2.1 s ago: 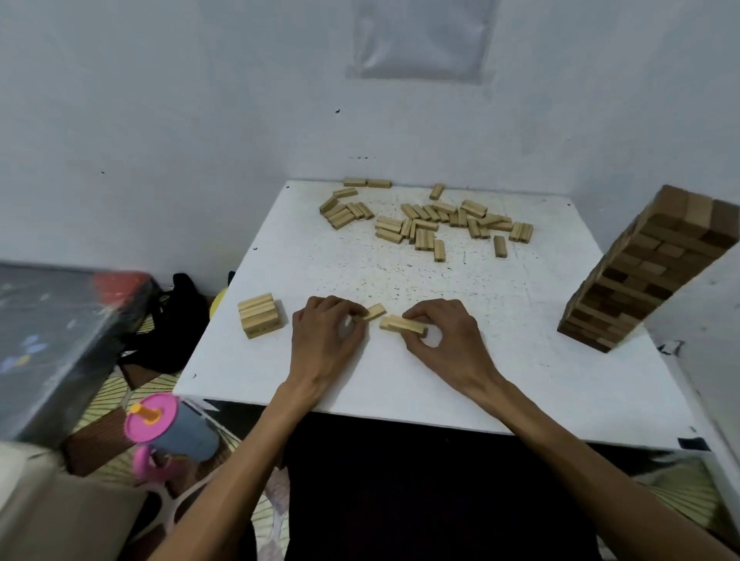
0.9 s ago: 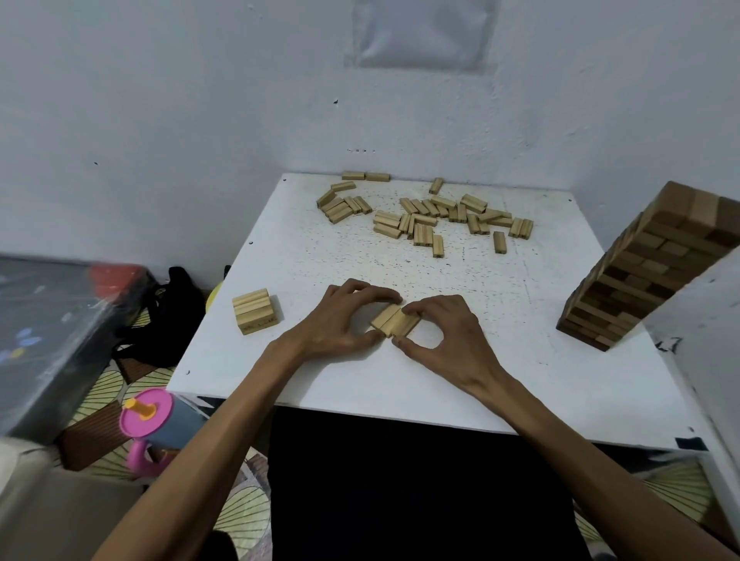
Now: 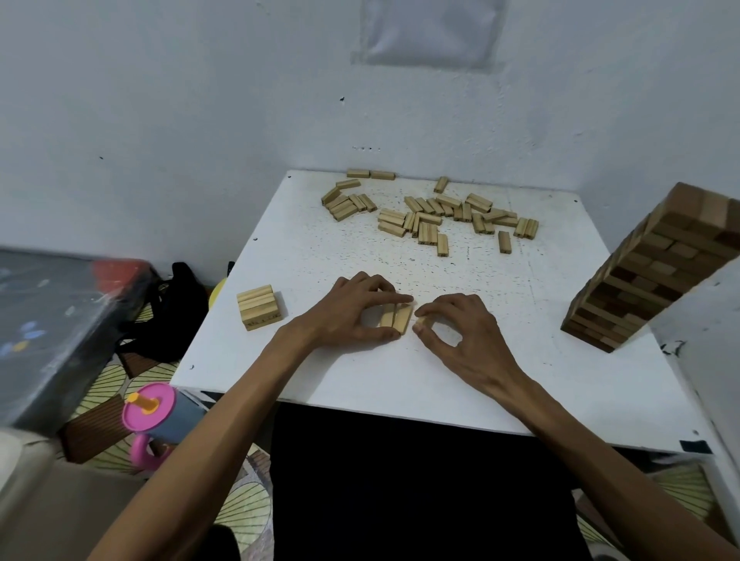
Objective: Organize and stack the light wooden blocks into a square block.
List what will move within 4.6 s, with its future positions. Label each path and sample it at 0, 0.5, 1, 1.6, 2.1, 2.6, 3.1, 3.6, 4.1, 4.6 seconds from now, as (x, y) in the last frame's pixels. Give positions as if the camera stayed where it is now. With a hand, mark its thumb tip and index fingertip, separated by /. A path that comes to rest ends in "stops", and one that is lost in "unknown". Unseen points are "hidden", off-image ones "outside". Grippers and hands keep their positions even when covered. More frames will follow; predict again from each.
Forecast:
light wooden block: (387, 316) (390, 317) (395, 319) (395, 321) (343, 303) (254, 296) (243, 300) stops
light wooden block: (401, 318) (403, 319) (406, 320) (407, 321) (356, 302) (266, 294) (256, 297) stops
light wooden block: (422, 324) (421, 324) (418, 320) (419, 322) (368, 301) (280, 291) (268, 294) stops
left hand: (399, 328)/(409, 297) (391, 334)/(399, 294) (400, 333)/(403, 302) (403, 335)/(402, 312) (352, 314)/(352, 293) (263, 312)/(242, 264) (252, 315)/(223, 270) (251, 314)/(225, 270) stops
right hand: (420, 329)/(420, 317) (425, 340)/(428, 312) (418, 339)/(420, 315) (415, 338)/(415, 315) (365, 313)/(363, 290) (279, 308)/(268, 270) (267, 310)/(255, 274) (265, 312)/(255, 273) stops

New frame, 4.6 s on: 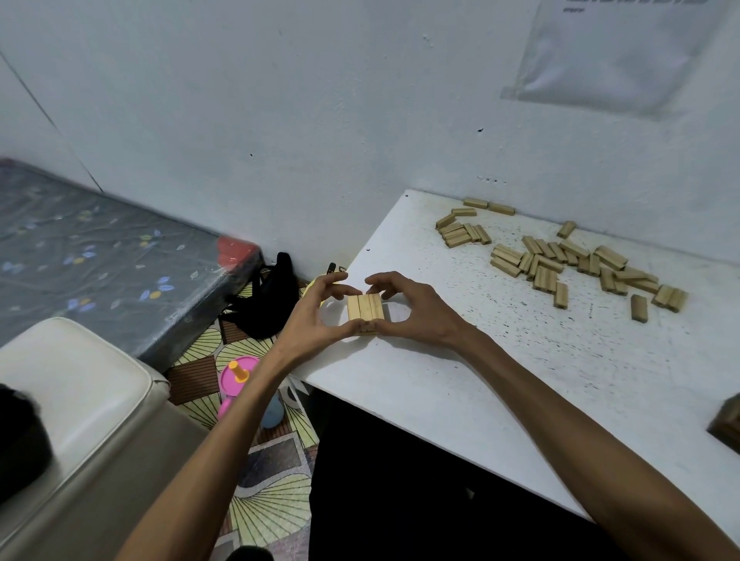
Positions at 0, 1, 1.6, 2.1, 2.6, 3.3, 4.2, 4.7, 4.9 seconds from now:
light wooden block: (541, 278) (541, 278) (541, 278) (541, 278) (525, 286) (514, 297) (481, 357) (492, 357) (494, 353)
light wooden block: (552, 281) (552, 281) (552, 281) (552, 281) (542, 283) (547, 284) (510, 366) (502, 362) (501, 360)
light wooden block: (561, 295) (561, 295) (561, 295) (563, 291) (553, 289) (557, 290) (526, 371) (512, 370) (513, 368)
left hand: (364, 320)/(348, 277) (459, 279)/(462, 264) (537, 288)/(539, 268) (532, 277)/(537, 266) (529, 301)/(524, 286) (518, 310)/(510, 301) (476, 372)/(476, 362) (521, 393)/(484, 364) (507, 381)/(488, 355)
right hand: (370, 325)/(369, 281) (480, 303)/(477, 277) (564, 317)/(564, 280) (557, 303)/(555, 266) (542, 304)/(548, 280) (533, 293)/(548, 292) (515, 384)/(514, 369) (521, 375)/(513, 351) (513, 377)/(513, 339)

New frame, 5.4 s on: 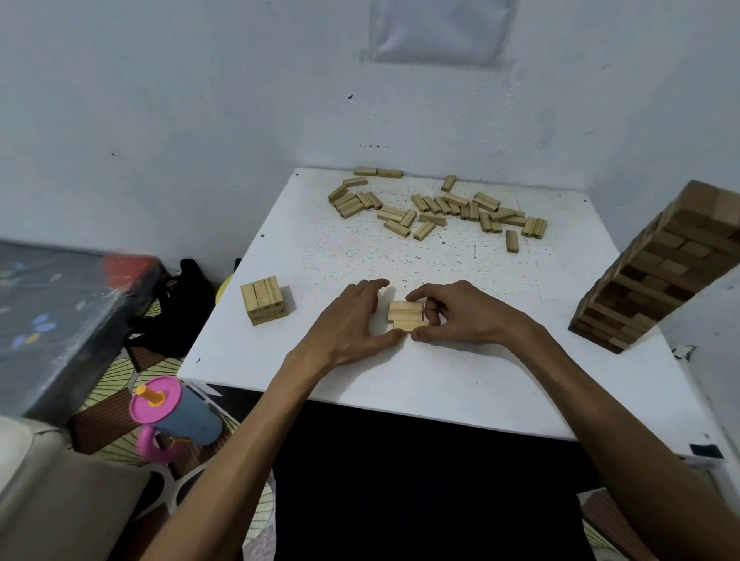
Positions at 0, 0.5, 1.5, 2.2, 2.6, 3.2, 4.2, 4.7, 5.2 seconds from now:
light wooden block: (405, 307) (406, 307) (405, 306) (323, 289) (258, 281) stops
light wooden block: (405, 316) (406, 316) (405, 315) (324, 299) (259, 289) stops
light wooden block: (408, 325) (406, 326) (404, 325) (326, 308) (262, 298) stops
left hand: (403, 331)/(386, 280) (402, 328)/(401, 306) (399, 334)/(399, 313) (320, 320)/(317, 296) (260, 310)/(253, 287) (256, 311)/(253, 289) (254, 312)/(252, 287) (239, 293)/(229, 260) (254, 313)/(245, 269)
right hand: (414, 333)/(408, 299) (412, 333)/(409, 301) (417, 333)/(409, 296) (344, 314)/(338, 291) (281, 303)/(271, 280) (280, 301)/(268, 279) (280, 302)/(269, 281) (272, 303)/(264, 256) (269, 305)/(263, 270)

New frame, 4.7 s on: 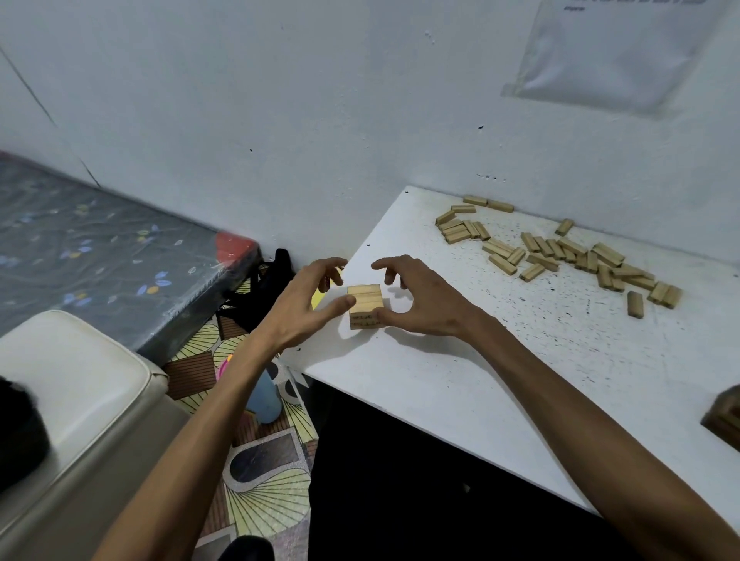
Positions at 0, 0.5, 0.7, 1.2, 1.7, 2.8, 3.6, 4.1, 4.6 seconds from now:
left hand: (351, 298)/(345, 264) (359, 320)/(354, 275) (362, 319)/(357, 276) (363, 318)/(359, 280) (355, 318)/(350, 271) (364, 336)/(353, 275) (364, 331)/(351, 268) (363, 330)/(354, 274) (361, 330)/(354, 274)
right hand: (376, 313)/(376, 267) (372, 314)/(370, 279) (370, 317)/(368, 282) (370, 318)/(369, 278) (379, 314)/(375, 271) (371, 330)/(369, 273) (371, 333)/(367, 272) (371, 329)/(368, 270) (374, 332)/(369, 280)

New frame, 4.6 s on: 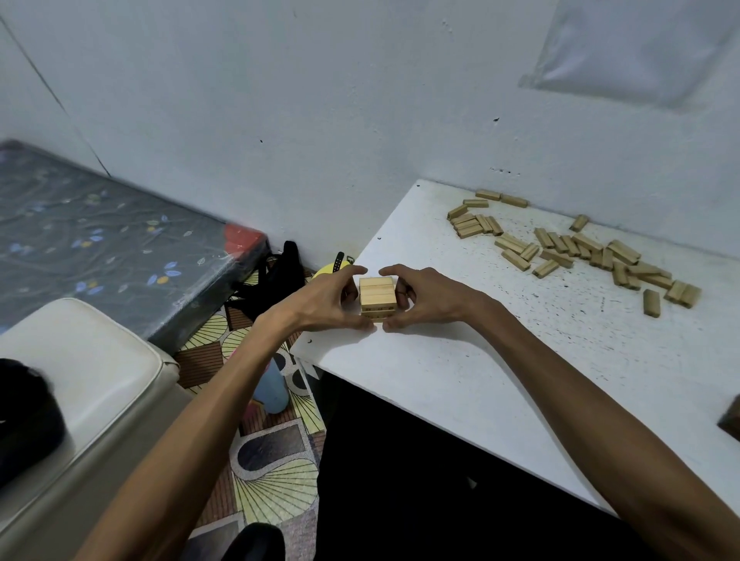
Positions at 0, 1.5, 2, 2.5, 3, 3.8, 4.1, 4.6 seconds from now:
left hand: (372, 323)/(366, 267) (338, 246)/(348, 248) (341, 253)/(355, 250) (338, 252)/(353, 249) (337, 248)/(351, 246) (332, 248)/(346, 245) (336, 249)/(352, 245) (343, 248)/(356, 246)
right hand: (385, 325)/(380, 273) (399, 245)/(385, 244) (399, 247)/(386, 245) (407, 246)/(386, 245) (407, 251)/(394, 246) (403, 246)/(393, 243) stops

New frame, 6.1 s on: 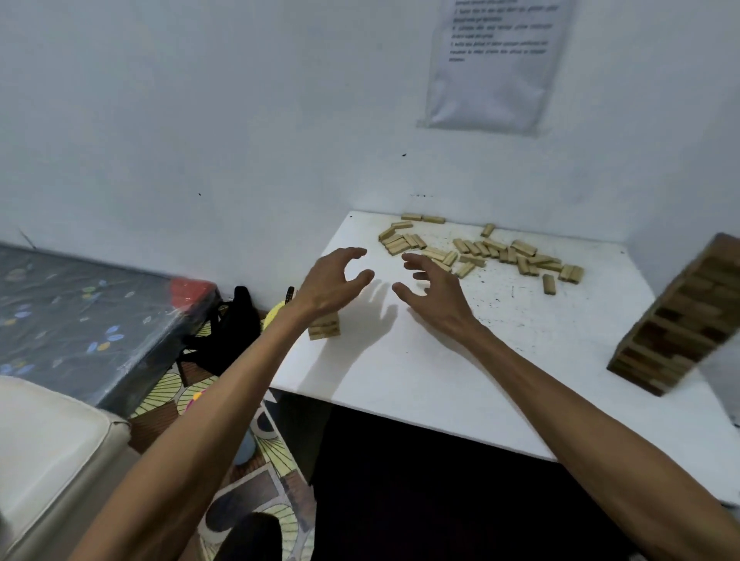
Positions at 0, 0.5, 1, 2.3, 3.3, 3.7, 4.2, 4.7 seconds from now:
light wooden block: (441, 266) (441, 266) (445, 265) (430, 343) (441, 342) stops
light wooden block: (465, 270) (465, 270) (468, 268) (459, 354) (455, 351) (458, 351) (448, 339) (450, 338)
light wooden block: (472, 260) (472, 260) (474, 257) (467, 336) (460, 331) (460, 333) stops
left hand: (370, 272)/(365, 252) (438, 275)/(430, 260) (456, 267)/(445, 263) (432, 357)/(433, 346) (457, 362)/(446, 340) (468, 363)/(454, 340) (436, 354)/(441, 314) (446, 353)/(445, 330)
right hand: (395, 287)/(404, 257) (466, 281)/(470, 262) (461, 275)/(473, 260) (456, 367)/(469, 335) (468, 353)/(459, 325) (472, 354)/(463, 332) (464, 356)/(463, 337) (457, 355)/(458, 335)

